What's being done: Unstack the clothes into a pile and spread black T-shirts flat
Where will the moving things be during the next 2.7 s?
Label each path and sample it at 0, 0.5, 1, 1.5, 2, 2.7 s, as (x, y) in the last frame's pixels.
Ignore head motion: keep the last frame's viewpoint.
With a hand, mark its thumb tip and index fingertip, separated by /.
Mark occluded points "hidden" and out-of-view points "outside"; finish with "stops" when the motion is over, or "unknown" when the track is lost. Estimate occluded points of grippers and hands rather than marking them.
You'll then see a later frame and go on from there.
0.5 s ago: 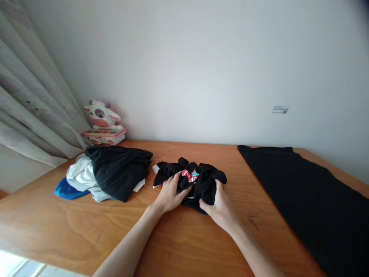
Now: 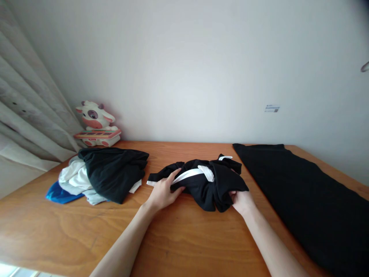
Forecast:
black T-shirt with white trim and red logo: (205, 182) (192, 185) (196, 186) (197, 189) (202, 192) (200, 195)
left hand: (184, 188)/(182, 170) (179, 179)/(182, 174) (162, 169)/(163, 175) (194, 195)/(192, 182) (178, 178)/(175, 188) (181, 181)/(181, 180)

